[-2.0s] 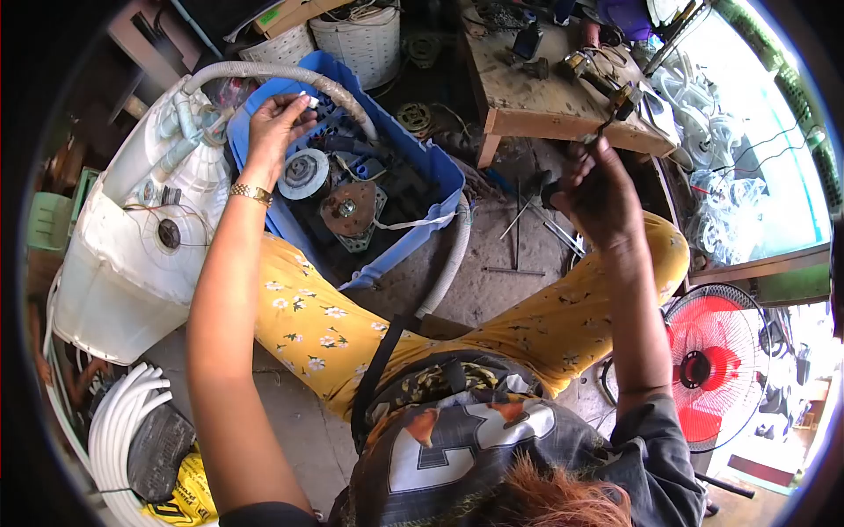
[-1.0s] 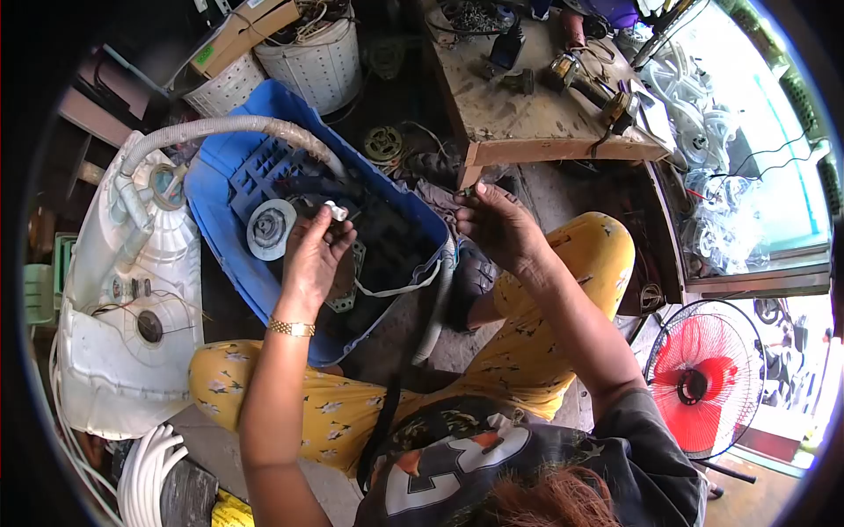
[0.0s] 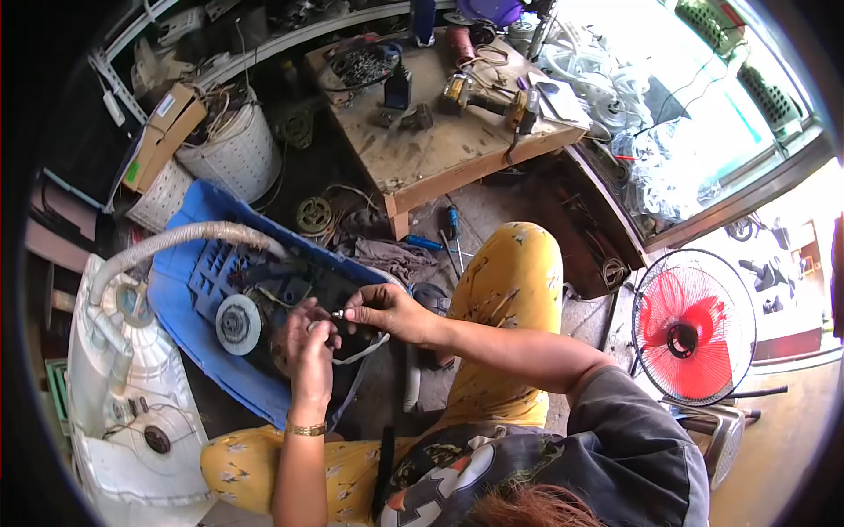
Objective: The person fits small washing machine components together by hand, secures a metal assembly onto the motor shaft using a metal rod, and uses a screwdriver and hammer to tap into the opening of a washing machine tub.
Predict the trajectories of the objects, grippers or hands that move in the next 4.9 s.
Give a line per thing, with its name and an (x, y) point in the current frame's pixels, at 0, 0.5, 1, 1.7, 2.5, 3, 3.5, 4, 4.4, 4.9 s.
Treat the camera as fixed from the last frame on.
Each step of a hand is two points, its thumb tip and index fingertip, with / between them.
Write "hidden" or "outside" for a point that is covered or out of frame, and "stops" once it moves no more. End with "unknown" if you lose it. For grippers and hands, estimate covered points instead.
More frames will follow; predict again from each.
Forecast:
small white plastic sleeve: (308, 313) (324, 319) (345, 312) (345, 310) (344, 314) hidden hidden hidden hidden hidden
left hand: (324, 324)/(314, 299) (321, 325)/(310, 283) (342, 326)/(315, 285) (345, 325)/(336, 308) (335, 322)/(335, 317) (356, 361)/(346, 333) (512, 480)/(513, 461) (494, 485)/(499, 463) (494, 502)/(500, 478) (497, 496)/(502, 471)
right hand: (347, 313)/(350, 319) (368, 292)/(359, 283) (346, 313)/(348, 308) (351, 306)/(348, 302) (349, 309)/(351, 321) (364, 337)/(364, 317) (392, 359)/(389, 340) stops

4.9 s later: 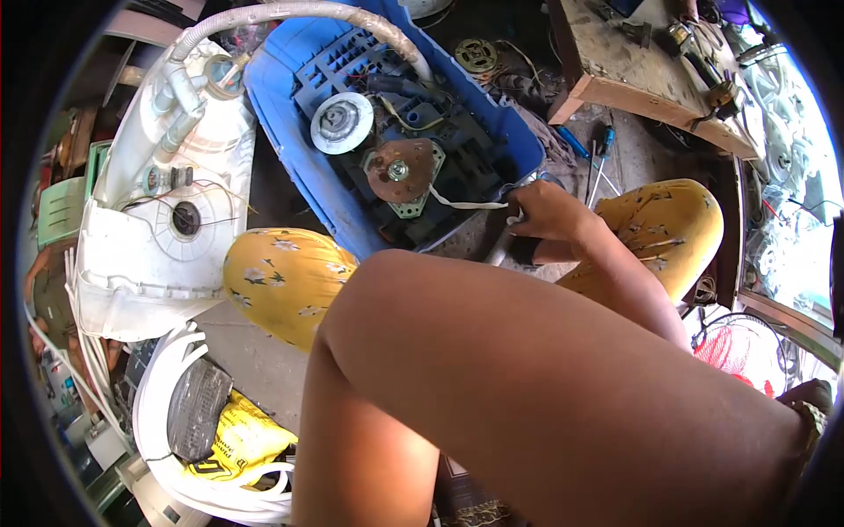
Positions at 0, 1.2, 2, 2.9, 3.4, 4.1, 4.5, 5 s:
small white plastic sleeve: hidden hidden hidden (586, 155) (580, 169) (579, 176) (573, 164) (567, 151)
round metal shaft coupling: (638, 33) (638, 33) (649, 39) (550, 170) (559, 177) (567, 179) (562, 164) (564, 147)
left hand: (582, 437)/(597, 412) (643, 271)/(650, 247) (642, 42)/(650, 26) (538, 198)/(557, 149) (546, 202)/(562, 151) (570, 212)/(575, 151) (573, 195)/(560, 138) (569, 161)/(558, 128)
right hand: (516, 228)/(515, 210) (534, 219)/(536, 199) (586, 185)/(583, 162) (596, 170)/(593, 147) (586, 186)/(589, 161) (585, 195)/(584, 164) (585, 151)/(563, 153) (582, 153)/(577, 136)

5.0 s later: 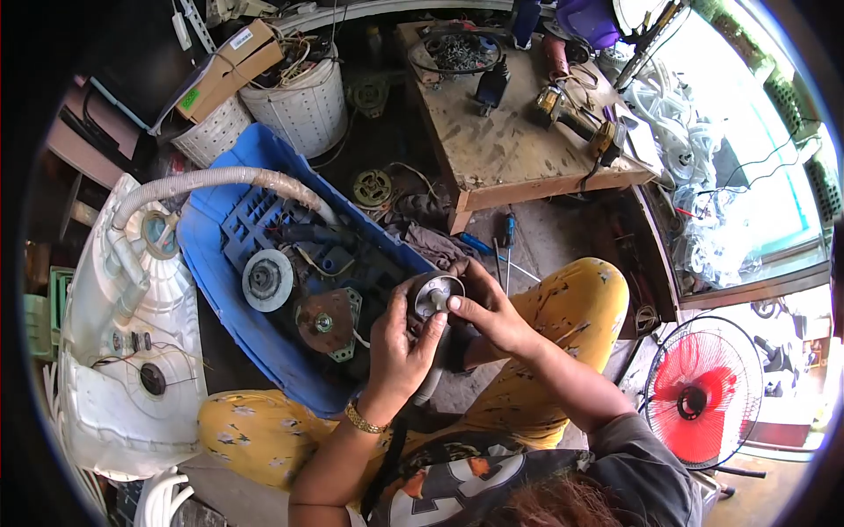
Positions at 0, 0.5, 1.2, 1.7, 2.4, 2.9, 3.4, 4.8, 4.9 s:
small white plastic sleeve: (438, 302) (437, 308) (434, 316) (391, 294) (368, 295) (366, 285) (440, 318) (428, 335) (427, 336)
round metal shaft coupling: (435, 298) (422, 295) (429, 301) (416, 295) (416, 288) (414, 281) (458, 317) (410, 367) (408, 359)
claw hammer: hidden hidden hidden hidden (600, 337) (595, 333) (633, 303) (473, 332) (488, 333)
left hand: (440, 311)/(427, 282) (440, 318)/(426, 281) (437, 327)/(423, 292) (386, 298)/(401, 297) (390, 314)/(369, 271) (405, 305)/(368, 260) (472, 335)/(440, 294) (466, 347)/(432, 315) (460, 344)/(427, 314)
right hand: (448, 302)/(446, 281) (447, 319)/(453, 288) (440, 323)/(440, 289) (516, 178)/(503, 163) (580, 201)/(580, 197) (581, 343)/(594, 347) (631, 310)/(628, 308) (510, 360)/(502, 331) (522, 355)/(517, 318)

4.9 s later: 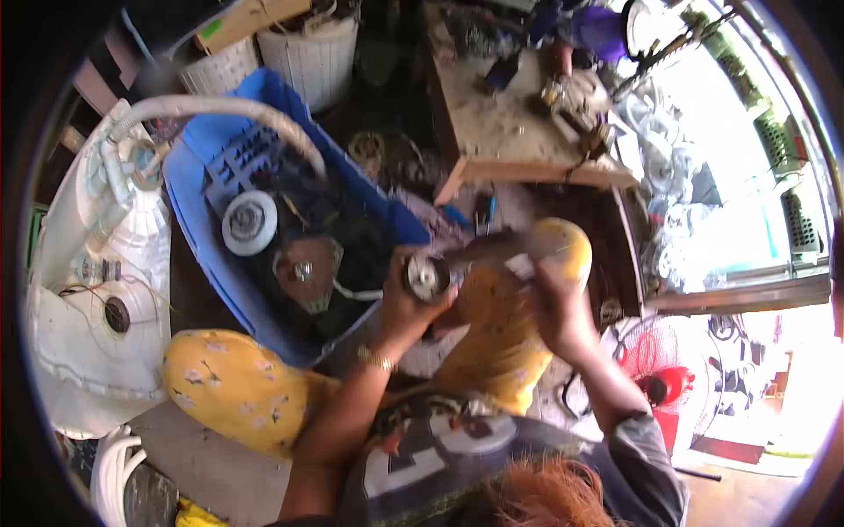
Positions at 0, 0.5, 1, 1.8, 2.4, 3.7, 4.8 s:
small metal bolt: (516, 130) (516, 130) (516, 130) (516, 130) (512, 134) (435, 274) (456, 294)
round metal shaft coupling: (425, 277) (430, 276) (424, 275) (404, 220) (399, 216) (413, 276) (435, 295)
claw hammer: (512, 250) (586, 266) (526, 253) (570, 235) (520, 244) stops
left hand: (454, 289)/(427, 254) (460, 288)/(436, 252) (453, 291)/(424, 250) (404, 233)/(392, 209) (399, 228)/(388, 208) (435, 279)/(429, 273) (451, 306)/(441, 286)
right hand: (522, 294)/(521, 257) (565, 297)/(572, 264) (546, 285)/(548, 266) (563, 234)/(574, 223) (518, 132)/(515, 129) (447, 281)/(446, 269) (468, 303)/(473, 292)

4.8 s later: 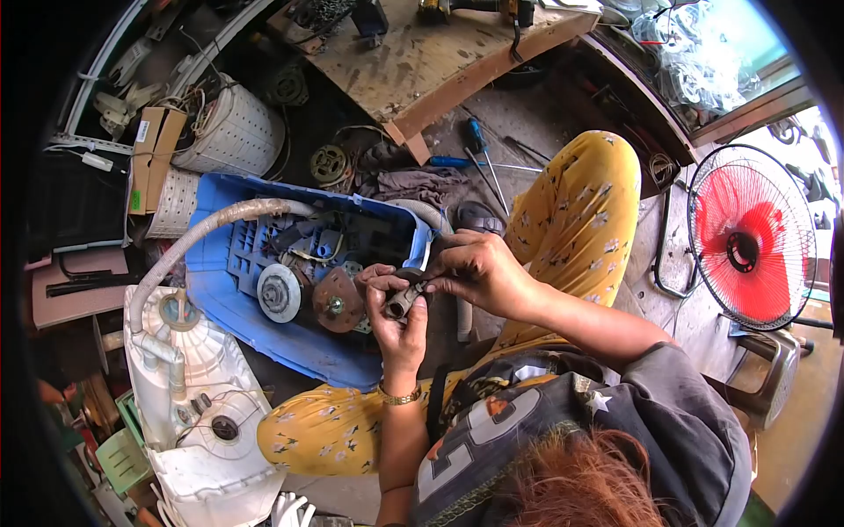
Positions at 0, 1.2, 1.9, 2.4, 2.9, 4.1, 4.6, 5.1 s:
small metal bolt: (421, 286) (422, 288) (426, 289) (425, 292) (406, 296) hidden hidden hidden
round metal shaft coupling: (404, 298) (407, 296) (412, 298) (412, 299) (402, 302) (389, 255) (355, 262) (343, 136)
left hand: (426, 298)/(405, 286) (430, 295)/(415, 289) (431, 297)/(416, 288) (434, 297)/(417, 290) (416, 302)/(394, 292) (329, 297)/(331, 308) (332, 298)/(333, 311) (349, 268)/(322, 246)
right hand: (437, 289)/(435, 276) (432, 294)/(447, 272) (443, 294)/(443, 275) (437, 295)/(441, 276) (423, 293)/(432, 279) (383, 259)/(382, 251) (351, 274)/(346, 253) (332, 148)/(333, 124)

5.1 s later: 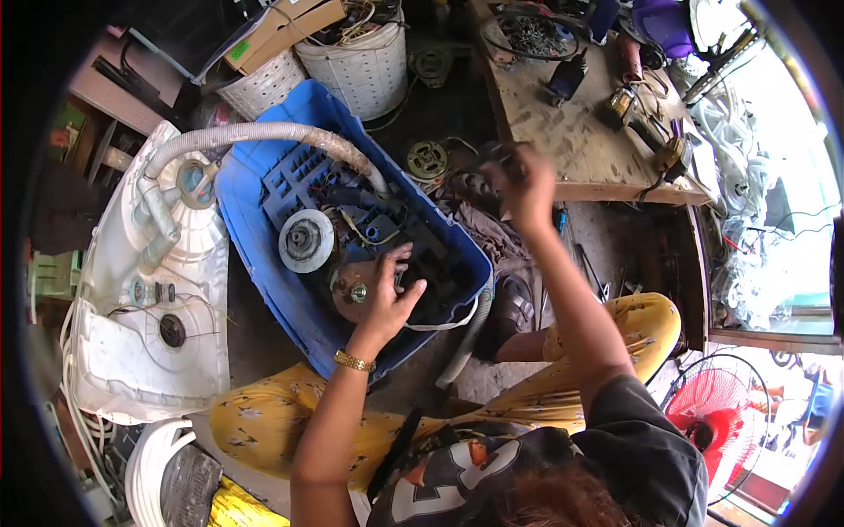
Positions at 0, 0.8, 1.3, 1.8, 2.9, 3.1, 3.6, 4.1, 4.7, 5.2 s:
round metal shaft coupling: (498, 169) (532, 145) (532, 145) (532, 145) (532, 145) (532, 145) (532, 145) (532, 145) (533, 147) (375, 239)
dark blue oil bottle: (567, 78) (568, 61) (376, 231) (360, 250) (360, 247) (377, 237) (575, 84) (584, 111) stops
left hand: (423, 285)/(410, 247) (356, 294)/(345, 300) (358, 292)/(348, 285) (358, 291)/(348, 288) (357, 290)/(348, 293) (359, 292)/(349, 292) (360, 289)/(350, 297) (361, 295)/(350, 284) (362, 294)/(348, 286) (343, 302)/(332, 286)
right hand: (484, 172)/(500, 153) (556, 69)/(572, 56) (392, 251)/(376, 248) (373, 262)/(366, 260) (377, 266)/(363, 259) (385, 257)/(367, 248) (571, 84)/(593, 76) (566, 124)/(596, 112) (530, 145)/(536, 128) (376, 247)/(368, 225)

